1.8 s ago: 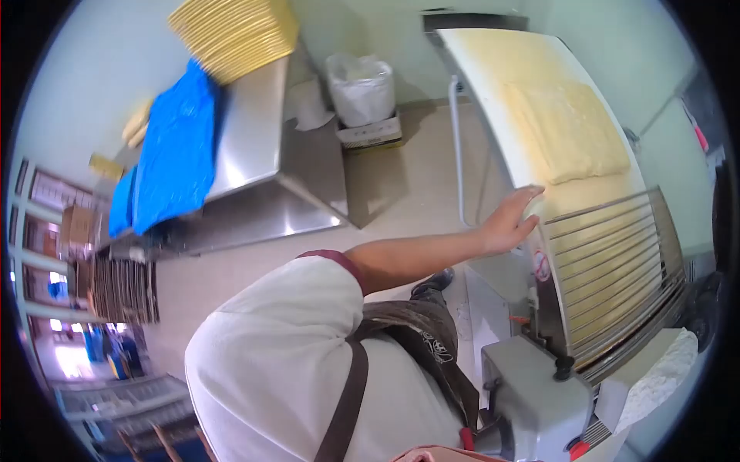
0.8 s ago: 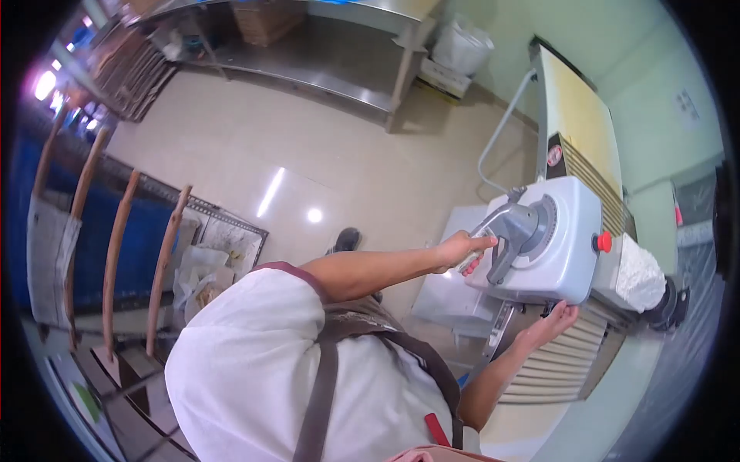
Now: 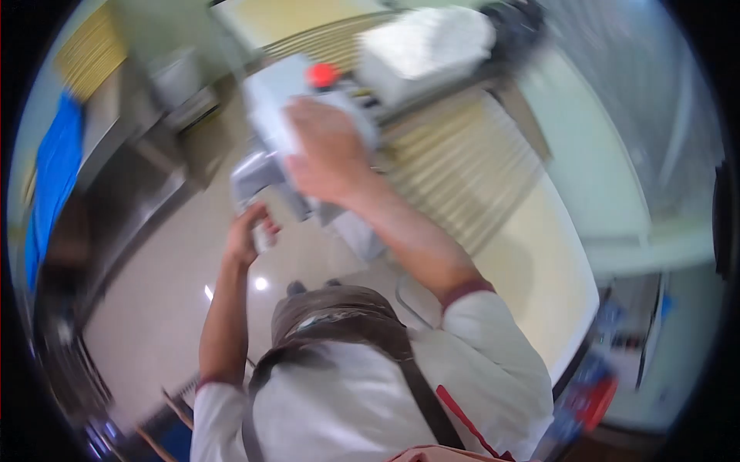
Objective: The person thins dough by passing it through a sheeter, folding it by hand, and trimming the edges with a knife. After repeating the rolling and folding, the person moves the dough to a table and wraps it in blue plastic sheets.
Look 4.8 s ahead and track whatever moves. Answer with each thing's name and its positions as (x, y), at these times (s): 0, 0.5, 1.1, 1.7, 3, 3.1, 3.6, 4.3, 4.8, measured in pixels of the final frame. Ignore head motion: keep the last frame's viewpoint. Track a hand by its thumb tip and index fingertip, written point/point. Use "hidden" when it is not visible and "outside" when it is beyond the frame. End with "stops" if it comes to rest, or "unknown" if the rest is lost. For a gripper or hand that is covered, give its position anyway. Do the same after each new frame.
gray sheeter adjustment lever: (251, 179) (280, 174) (318, 172) (281, 171) (293, 176) (301, 175) (298, 175) (246, 176) (261, 180)
left hand: (260, 202)/(264, 212) (260, 202)/(265, 212) (263, 204)/(262, 222) (263, 204)/(261, 205) (264, 205)/(265, 211) (264, 204)/(264, 208) (261, 201)/(260, 194) stops
right hand: (293, 155)/(292, 109) (245, 91)/(261, 71) (253, 81)/(275, 80) (244, 90)/(259, 71) (387, 142)/(373, 137) (387, 139)/(369, 133) (350, 138)/(358, 117) (273, 105)/(271, 93) (262, 90)/(264, 93)

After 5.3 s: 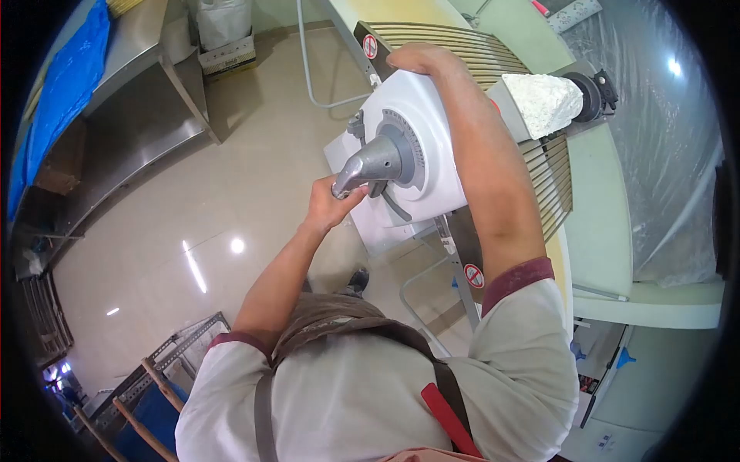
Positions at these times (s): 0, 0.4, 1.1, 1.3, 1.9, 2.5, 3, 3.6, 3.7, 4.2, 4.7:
yellow dough sheet: hidden hidden (565, 273) (565, 273) (529, 232) (479, 168) stops
gray sheeter adjustment lever: (363, 166) (368, 163) (365, 160) (365, 156) (342, 163) (364, 161) (366, 161) (361, 160) stops
left hand: (365, 191)/(357, 187) (360, 186)/(349, 181) (357, 179)/(350, 170) (355, 166)/(341, 166) (335, 158)/(316, 151) (353, 167)/(336, 165) (366, 176)/(342, 164) (356, 185)/(344, 179) (355, 185)/(344, 178) (352, 182)/(339, 174) (351, 185)/(339, 171)
right hand: (394, 63)/(400, 69) (389, 62)/(402, 67) (509, 226)/(521, 204) (544, 313)/(552, 312) (526, 289)/(538, 277) (509, 276)/(520, 259) (502, 226)/(511, 208) (509, 185)/(491, 171) (511, 185)/(493, 170) (523, 171)/(520, 164) (524, 79)/(530, 76)

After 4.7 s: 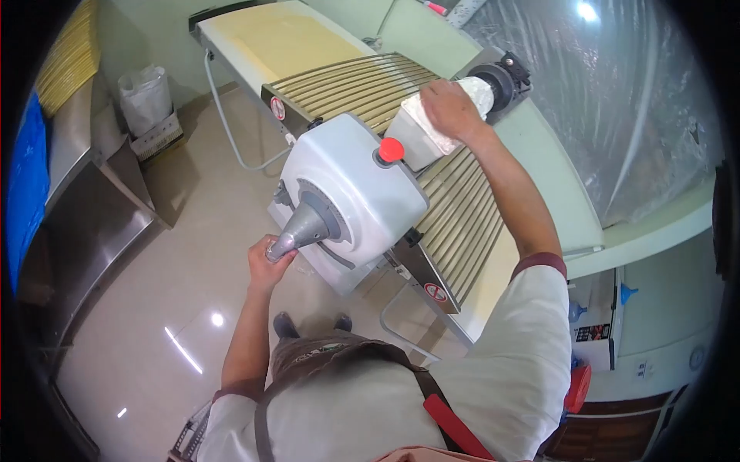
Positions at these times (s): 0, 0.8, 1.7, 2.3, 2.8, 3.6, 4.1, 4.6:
gray sheeter adjustment lever: (296, 231) (300, 246) stops
left hand: (295, 253)/(281, 243) (307, 109)/(295, 103) (304, 97)/(294, 91) (299, 98)/(288, 93) (303, 100)/(291, 96) (282, 209)/(293, 217) (299, 264)/(286, 255) (300, 263)/(288, 251)
right hand: (423, 104)/(429, 97) (542, 305)/(542, 305) (551, 330)/(549, 325) (551, 357)/(549, 357) (513, 268)/(523, 272) (483, 305)/(499, 307) (460, 298)/(478, 290) (488, 280)/(499, 277)

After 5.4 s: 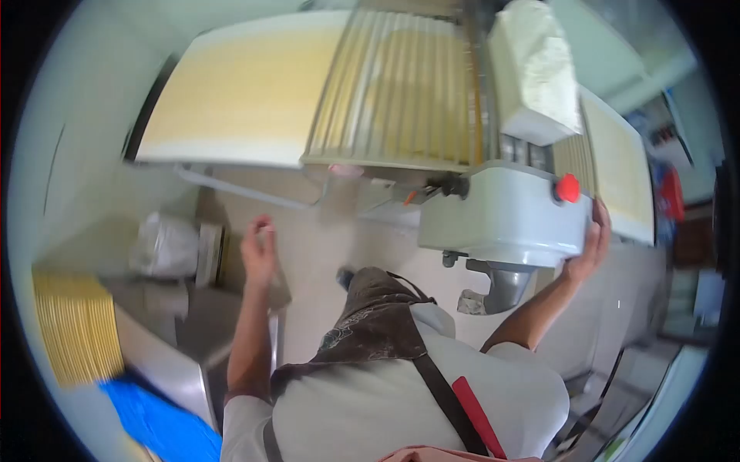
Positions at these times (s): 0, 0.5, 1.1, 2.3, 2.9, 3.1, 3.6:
yellow dough sheet: (422, 98) (374, 84) (274, 68) (297, 90) (240, 79) (226, 77) (223, 84)
left hand: (272, 228)/(267, 220) (298, 98)/(289, 73) (216, 83)/(222, 89) (330, 58)/(331, 39) unknown
right hand: (596, 225)/(598, 203) (350, 190)/(371, 182) (211, 109)/(219, 101) (383, 121)/(392, 118) (563, 193)/(591, 200) (468, 121)/(508, 125) (195, 100)/(211, 86)

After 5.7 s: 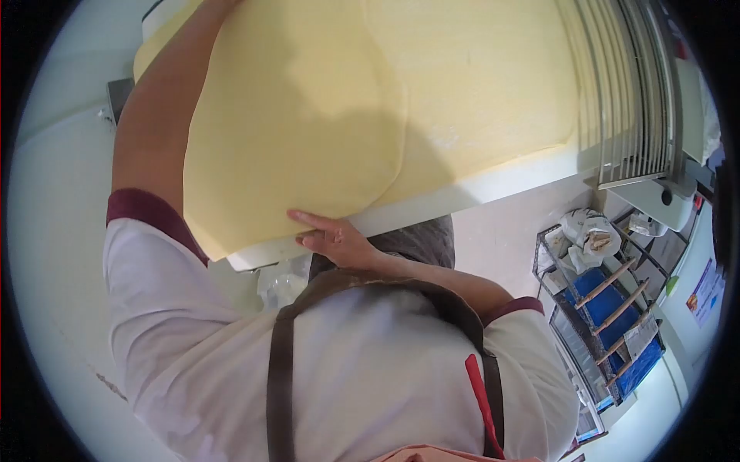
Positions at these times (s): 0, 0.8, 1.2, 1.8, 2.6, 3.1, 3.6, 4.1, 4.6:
yellow dough sheet: (353, 104) (430, 61) (383, 55) (348, 73) (328, 77) (334, 57) (330, 69) (334, 75) (348, 67)
left hand: outside outside outside outside outside outside outside outside (381, 15)/outside
right hand: (310, 244)/(296, 220) (574, 123)/(575, 114) (540, 142)/(540, 126) (504, 126)/(504, 109) (383, 103)/(389, 63) (391, 109)/(387, 91) (401, 141)/(404, 106) (376, 162)/(377, 132) (535, 210)/(534, 204)

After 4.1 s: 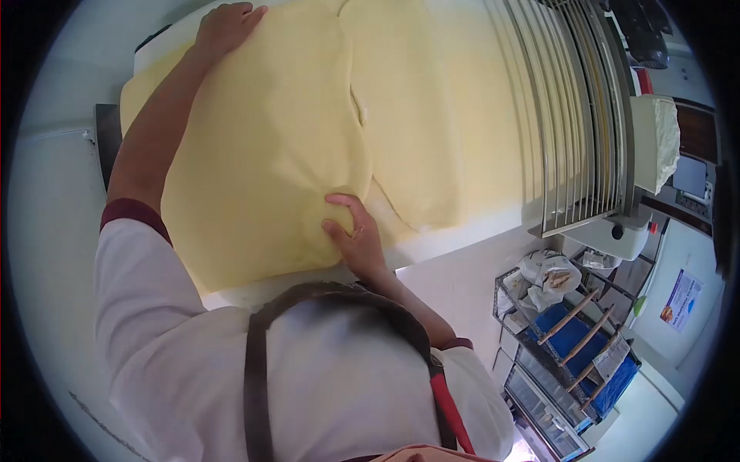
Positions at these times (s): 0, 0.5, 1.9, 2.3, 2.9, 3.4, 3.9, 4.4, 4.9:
yellow dough sheet: (298, 139) (312, 133) stops
orange-handled knife: hidden hidden (494, 41) (380, 12) (382, 31) (372, 43) (395, 67) (430, 54) (440, 42)
small strip of dough: hidden hidden hidden hidden (354, 21) (344, 34) (344, 53) (344, 62) (391, 92)
left hand: (264, 10)/(244, 18) (342, 88)/(329, 56) (383, 35)/(352, 24) (366, 23)/(347, 23) (355, 18)/(342, 24) (356, 37)/(333, 31) (341, 46)/(324, 38) (344, 54)/(329, 41) (380, 80)/(374, 79)
right hand: (328, 225)/(330, 198) (482, 260)/(481, 254) (506, 57)/(496, 41) (394, 11)/(380, 8) (391, 26)/(379, 28) (392, 42)/(382, 45) (406, 60)/(397, 63) (443, 60)/(435, 47) (397, 108)/(401, 89)

